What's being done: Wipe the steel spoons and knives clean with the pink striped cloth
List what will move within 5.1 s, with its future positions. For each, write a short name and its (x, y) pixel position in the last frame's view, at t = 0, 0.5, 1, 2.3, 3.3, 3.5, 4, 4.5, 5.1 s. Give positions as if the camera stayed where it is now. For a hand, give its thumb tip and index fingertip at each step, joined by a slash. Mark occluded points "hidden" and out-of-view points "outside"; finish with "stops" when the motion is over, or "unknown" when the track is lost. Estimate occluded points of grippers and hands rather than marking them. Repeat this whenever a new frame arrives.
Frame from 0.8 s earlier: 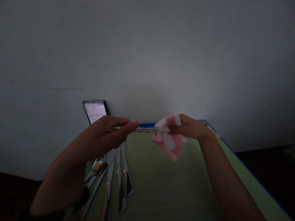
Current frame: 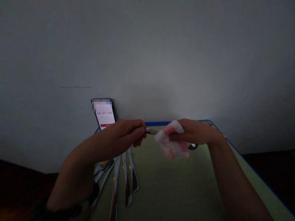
pink and white striped cloth: (172, 139) (174, 142) (171, 145) (174, 142) (168, 112) (175, 110) (170, 112) (170, 110) (181, 103)
long steel spoon: (161, 134) (159, 138) (159, 142) (156, 139) (160, 121) (159, 120) (159, 120) (154, 118) (162, 117)
left hand: (146, 131)/(141, 143) (152, 140)/(145, 149) (159, 142)/(158, 151) (149, 136)/(145, 144) (163, 124)/(163, 130) (156, 123)/(155, 130) (159, 120)/(156, 131) (149, 125)/(147, 131) (153, 110)/(158, 127)
right hand: (172, 138)/(167, 141) (173, 141)/(169, 145) (167, 145)/(162, 149) (173, 143)/(173, 144) (175, 107)/(168, 109) (178, 106)/(173, 108) (174, 108)/(168, 111) (171, 110)/(168, 109) (185, 98)/(174, 104)

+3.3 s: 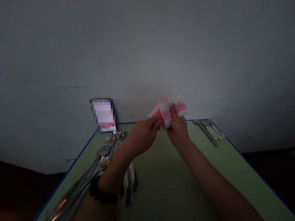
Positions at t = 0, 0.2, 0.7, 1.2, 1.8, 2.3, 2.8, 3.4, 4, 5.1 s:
pink and white striped cloth: (168, 111) (174, 109) (169, 112) (169, 110) (180, 102) (169, 106) (162, 142) (175, 137) (175, 135) (167, 148)
long steel spoon: (159, 121) (159, 119) (158, 119) (154, 118) (162, 116) (164, 115) (163, 133) (162, 130) (159, 126) (167, 140)
left hand: (162, 123)/(162, 129) (156, 123)/(155, 130) (159, 120)/(156, 130) (148, 124)/(146, 131) (152, 109)/(157, 126) (160, 116)/(160, 135) (156, 116)/(153, 126) (146, 110)/(148, 119) (135, 105)/(142, 112) (160, 123)/(150, 139)
right hand: (174, 106)/(168, 108) (177, 105)/(172, 108) (174, 107)/(167, 111) (170, 109)/(167, 108) (185, 98)/(173, 103) (174, 101)/(165, 110) (156, 139)/(164, 146) (169, 134)/(179, 142) (170, 133)/(172, 138) (156, 144)/(158, 147)

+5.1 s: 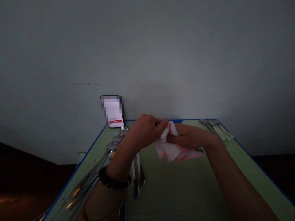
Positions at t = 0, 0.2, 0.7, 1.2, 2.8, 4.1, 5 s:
pink and white striped cloth: (174, 144) (172, 142) (181, 140) (183, 136) (183, 112) (161, 106) (166, 114)
long steel spoon: (174, 137) (169, 134) (164, 131) (162, 127) (131, 103) (144, 119) (141, 114)
left hand: (167, 120)/(157, 135) (157, 123)/(152, 134) (153, 118)/(151, 130) (144, 112)/(144, 126) (133, 100)/(138, 112) (145, 119)/(148, 127) (143, 113)/(146, 122)
right hand: (163, 140)/(164, 143) (164, 139)/(170, 144) (173, 137)/(175, 144) (174, 130)/(176, 139) (187, 105)/(184, 100) (173, 110)/(171, 107) (174, 110)/(170, 106)

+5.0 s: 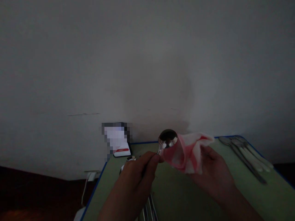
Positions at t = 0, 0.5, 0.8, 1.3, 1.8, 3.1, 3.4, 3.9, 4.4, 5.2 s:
pink and white striped cloth: (188, 152) (182, 162) (179, 169) (186, 154) (189, 153) (212, 148) (197, 155) (202, 219) (253, 220) outside
long steel spoon: (156, 157) (165, 172) (164, 178) (168, 167) (166, 164) (188, 174) (185, 166) (195, 191) (181, 185) (191, 198)
left hand: (159, 160)/(162, 167) (167, 173)/(167, 187) (167, 183)/(169, 193) (169, 168)/(164, 184) (172, 166)/(170, 163) (190, 190)/(186, 198) (184, 182)/(184, 188) (183, 190)/(182, 173) (150, 182)/(158, 171) (182, 200)/(183, 204)

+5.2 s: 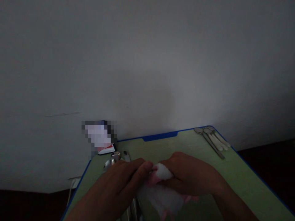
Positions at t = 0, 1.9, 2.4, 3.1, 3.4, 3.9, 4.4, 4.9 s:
pink and white striped cloth: (165, 189) (169, 173) (184, 177) stops
long steel spoon: (156, 171) (148, 176) (203, 168) (216, 143) stops
left hand: (147, 171)/(151, 177) (140, 169)/(136, 175) (190, 162)/(184, 152) (186, 170)/(183, 157) (188, 171)/(184, 158) stops
right hand: (161, 184)/(161, 185) (182, 175)/(174, 159) (216, 170)/(205, 167) (224, 147)/(221, 140) (221, 146)/(218, 139) (220, 147)/(218, 139) (219, 147)/(216, 141) (227, 146)/(221, 139)

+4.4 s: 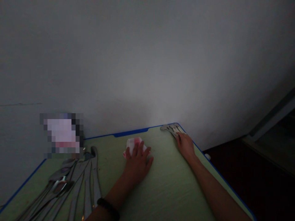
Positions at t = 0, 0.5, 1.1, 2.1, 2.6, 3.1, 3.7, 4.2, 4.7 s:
pink and white striped cloth: (135, 148) (135, 148) (135, 148) (135, 148) (135, 148) (135, 148) (135, 148) (131, 152) (127, 144)
right hand: (178, 136)/(177, 133) (182, 135)/(180, 131) (179, 137)/(178, 133) (179, 138)/(178, 135) (179, 139)/(180, 133) (178, 140)/(180, 135) (177, 139)/(179, 133) (143, 156)/(141, 145) (135, 154)/(137, 141)

